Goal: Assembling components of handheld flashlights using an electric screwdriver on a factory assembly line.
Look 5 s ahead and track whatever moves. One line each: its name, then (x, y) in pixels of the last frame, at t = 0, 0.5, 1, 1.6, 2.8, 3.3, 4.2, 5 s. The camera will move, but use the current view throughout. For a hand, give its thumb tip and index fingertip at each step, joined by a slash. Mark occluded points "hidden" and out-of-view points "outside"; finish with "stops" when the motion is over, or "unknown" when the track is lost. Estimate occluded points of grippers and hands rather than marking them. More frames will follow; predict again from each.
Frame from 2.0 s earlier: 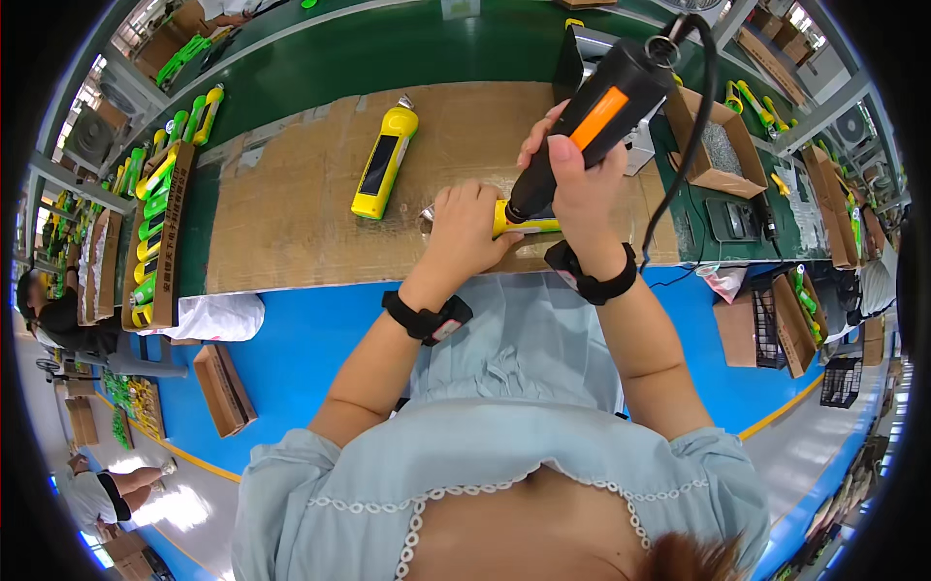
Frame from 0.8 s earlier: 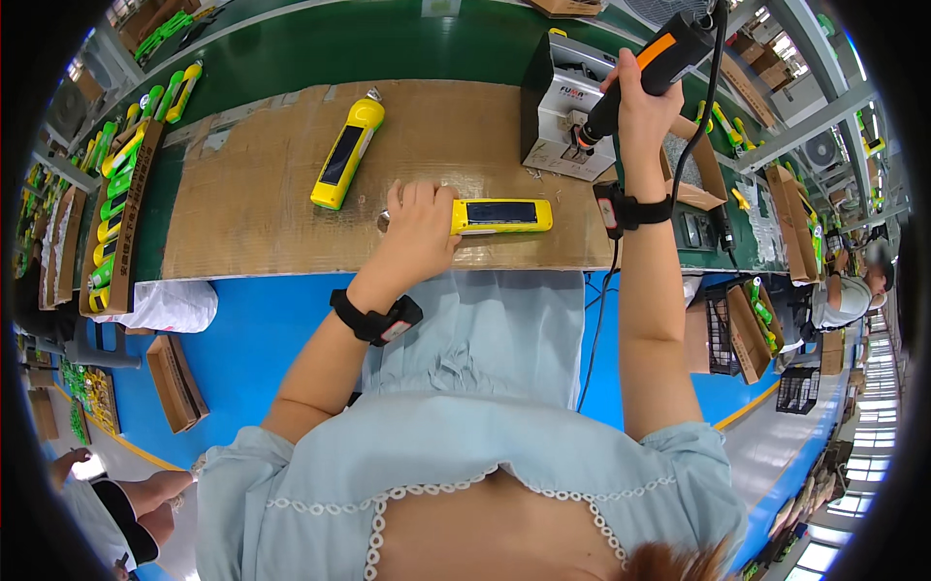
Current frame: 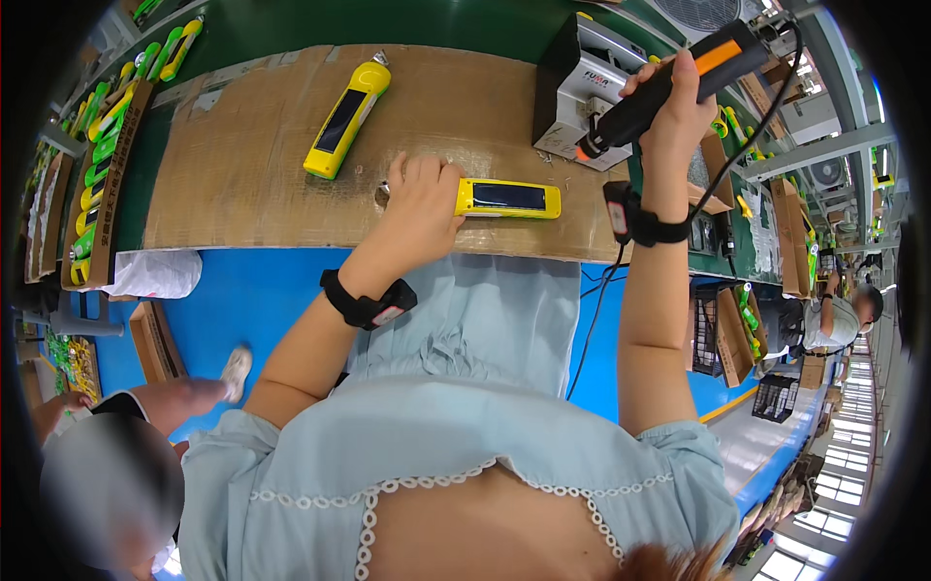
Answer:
black and orange electric screwdriver: (675, 90) (703, 89) (636, 104) (550, 72) hidden (700, 88) (690, 198) (673, 178)
yellow and green solar flashlight: (477, 196) (474, 198) (474, 197) (463, 193) (529, 28) stops
yellow and green solar flashlight: (346, 118) (346, 118) (346, 118) (346, 118) (424, 195) (506, 221) (489, 193) (484, 193)
left hand: (455, 214)/(460, 174) (456, 216)/(461, 179) (459, 215)/(464, 178) (460, 213)/(462, 171) (443, 196)/(413, 133) (497, 209)/(491, 199) (477, 181)/(470, 176) (482, 176)/(474, 175)
right hand: (673, 53)/(662, 63) (702, 51)/(704, 65) (656, 81)/(615, 72) (502, 62)/(509, 69) unknown

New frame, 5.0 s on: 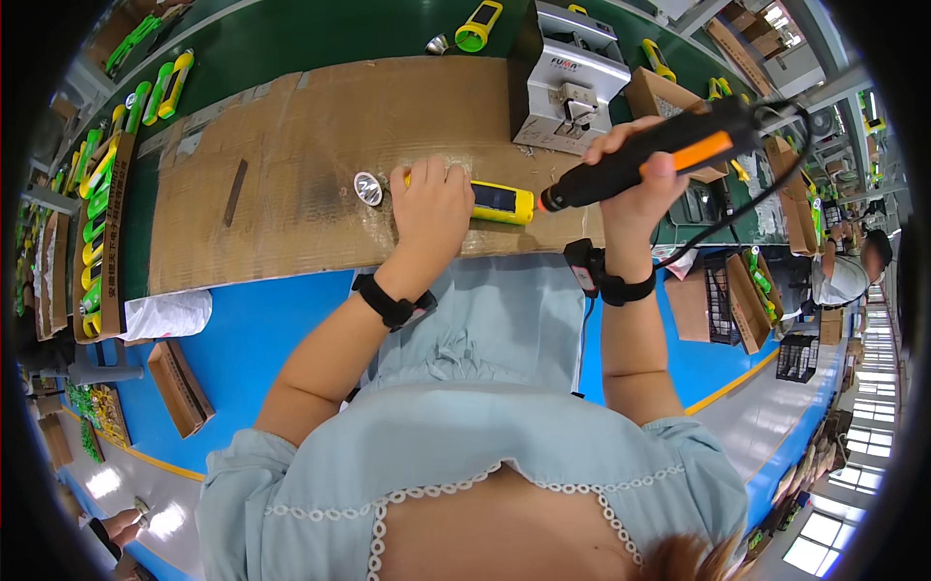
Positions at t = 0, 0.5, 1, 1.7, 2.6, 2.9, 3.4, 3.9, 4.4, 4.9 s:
black and orange electric screwdriver: (655, 155) (668, 51) (651, 125) (615, 116) (674, 81) (678, 67) (620, 118) (630, 110) (677, 69) (646, 97)
yellow and green solar flashlight: (465, 198) (471, 196) (469, 200) (462, 201) (451, 211) (453, 202) (447, 197) stops
left hand: (466, 178)/(458, 178) (466, 180)/(456, 180) (466, 183)/(456, 182) (470, 176)/(461, 178) (439, 227)/(440, 187) (447, 222)/(446, 185) (456, 213)/(449, 180) stops
right hand: (661, 153)/(641, 125) (654, 24)/(650, 34) (654, 108)/(630, 101) (606, 107)/(587, 102) (679, 49)/(661, 49) (676, 35)/(675, 42) (648, 95)/(604, 83) (648, 94)/(620, 72) (681, 36)/(680, 48) (663, 67)/(634, 66)

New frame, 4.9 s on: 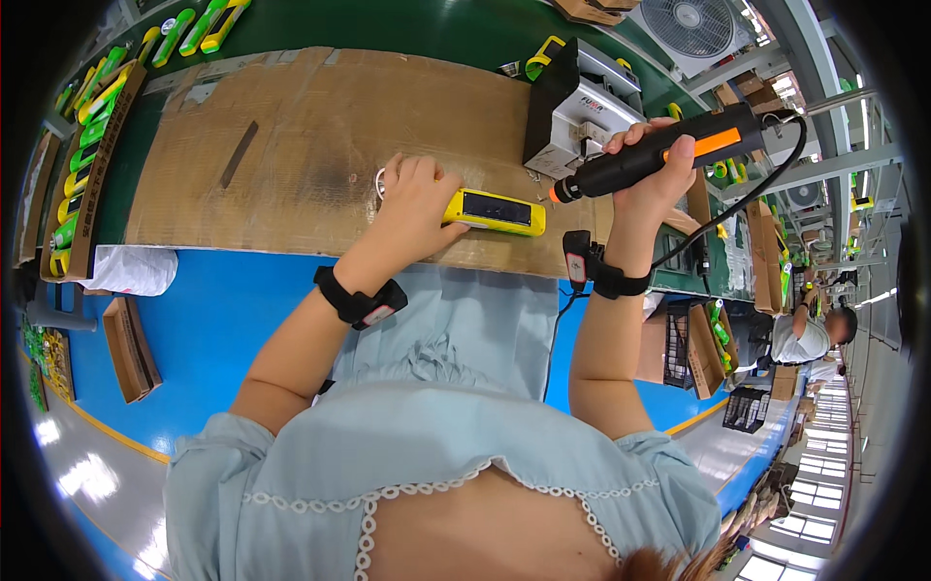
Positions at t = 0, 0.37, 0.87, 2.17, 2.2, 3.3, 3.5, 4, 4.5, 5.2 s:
black and orange electric screwdriver: (662, 151) (680, 153) (591, 157) (585, 158) (585, 158) (589, 153) (578, 150) (553, 138) (693, 120) (629, 117)
left hand: (459, 224)/(459, 190) (459, 226)/(458, 190) (446, 226)/(461, 191) (450, 236)/(464, 196) (450, 237)/(464, 197) (444, 226)/(460, 190) (445, 225)/(459, 190) (436, 222)/(453, 187) (429, 226)/(447, 186) (428, 224)/(443, 185)
right hand: (684, 129)/(656, 122) (722, 135)/(684, 119) (590, 130)/(562, 130) (573, 129)/(555, 142) (574, 128)/(555, 142) (574, 140)/(562, 125) (529, 137)/(543, 130) (499, 145)/(523, 130) (693, 103)/(701, 113) (648, 105)/(635, 107)

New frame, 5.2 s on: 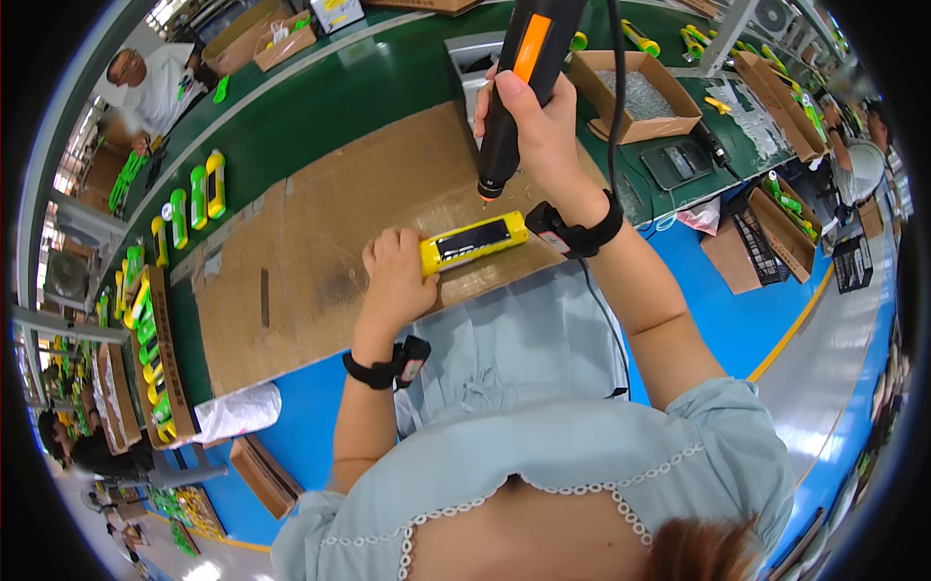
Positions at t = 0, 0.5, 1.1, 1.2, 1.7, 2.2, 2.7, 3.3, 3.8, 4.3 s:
black and orange electric screwdriver: (522, 80) (466, 116) (437, 113) (435, 107) (444, 163) (498, 131) (584, 127) (578, 100) stops
yellow and green solar flashlight: (454, 248) (415, 276) (405, 250) (402, 243) (405, 256) (417, 251) (493, 249) (453, 216) (383, 108) (400, 68)
left hand: (432, 276)/(423, 239) (437, 274)/(430, 235) (435, 265)/(428, 224) (434, 265)/(426, 224) (448, 279)/(434, 241) (456, 274)/(438, 241) (443, 303)/(432, 277) (406, 278)/(387, 263) (399, 126)/(381, 140) (318, 118)/(302, 120)
right hand: (489, 74)/(494, 79) (411, 132)/(419, 123) (389, 135)/(395, 126) (388, 134)/(393, 126) (404, 186)/(408, 167) (485, 170)/(443, 109) (545, 177)/(570, 114) (541, 230)/(563, 198) (548, 237)/(560, 240) (568, 237)/(572, 239)

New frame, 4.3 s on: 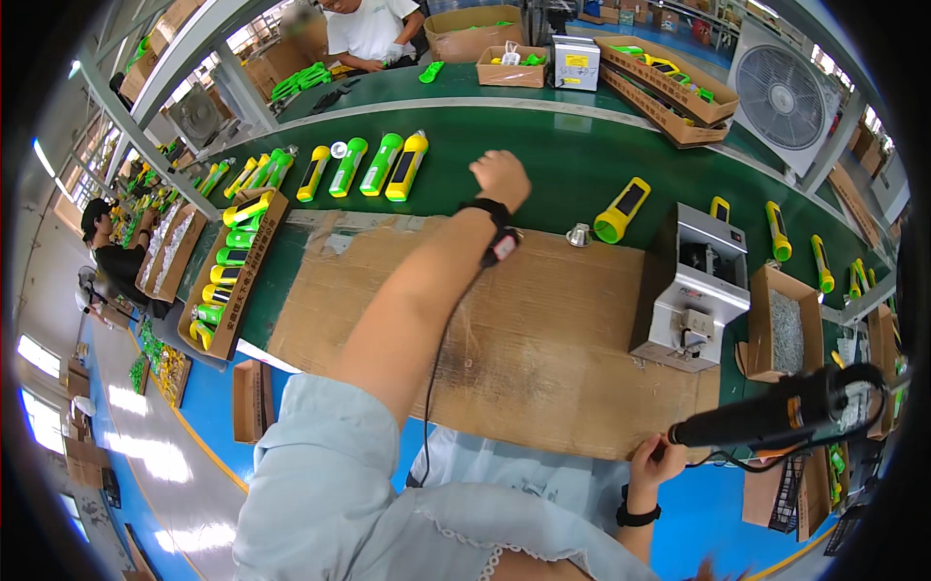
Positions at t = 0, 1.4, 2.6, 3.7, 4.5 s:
black and orange electric screwdriver: (764, 414) (764, 414) (747, 444) (781, 311) (725, 411)
yellow and green solar flashlight: (407, 164) (446, 237) (502, 314) stops
yellow and green solar flashlight: (381, 164) (472, 271) (568, 419) (582, 384) (585, 381)
left hand: (511, 171)/(496, 162) (447, 309)/(430, 278) (568, 443)/(589, 408) (576, 402)/(594, 373) (577, 400)/(601, 371)
right hand: (658, 434)/(659, 437) (672, 439)/(669, 436) (766, 467)/(765, 356) (774, 290)/(769, 282) (714, 417)/(727, 369)

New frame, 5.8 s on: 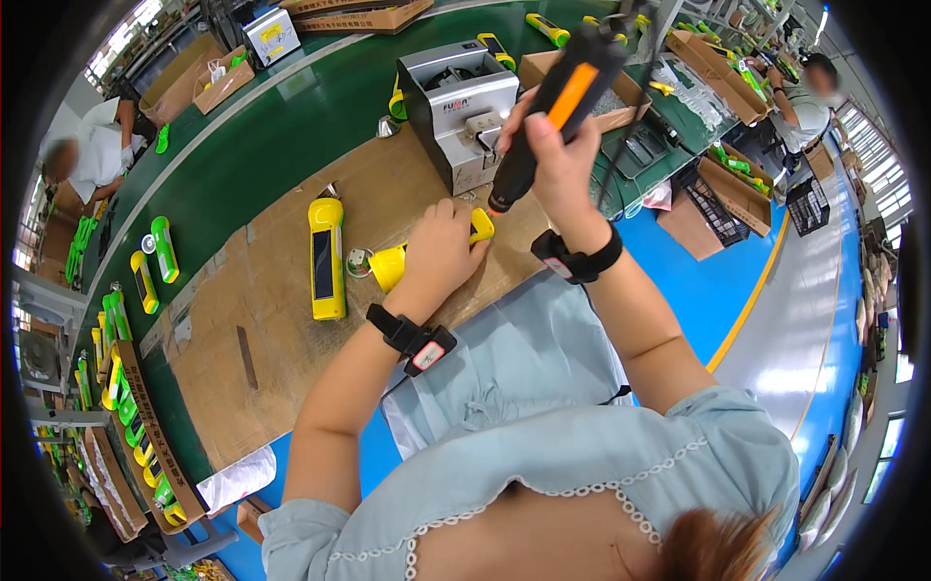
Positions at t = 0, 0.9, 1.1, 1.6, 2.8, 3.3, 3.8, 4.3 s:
black and orange electric screwdriver: (554, 116) (553, 96) (541, 107) (522, 120) (552, 58) (585, 150) (576, 164) (571, 169)
yellow and green solar flashlight: (432, 247) (442, 258) (441, 256) (442, 256) (455, 248) (495, 244) stops
left hand: (486, 241)/(473, 213) (494, 254)/(478, 225) (494, 253)/(479, 224) (493, 251)/(476, 222) (437, 269)/(425, 248) (502, 261)/(483, 237) stops
right hand: (528, 114)/(526, 97) (546, 77)/(524, 75) (534, 100)/(518, 90) (498, 129)/(492, 122) (536, 38)/(533, 40) (619, 153)/(567, 121) (598, 171)/(557, 134) (590, 176)/(555, 137)

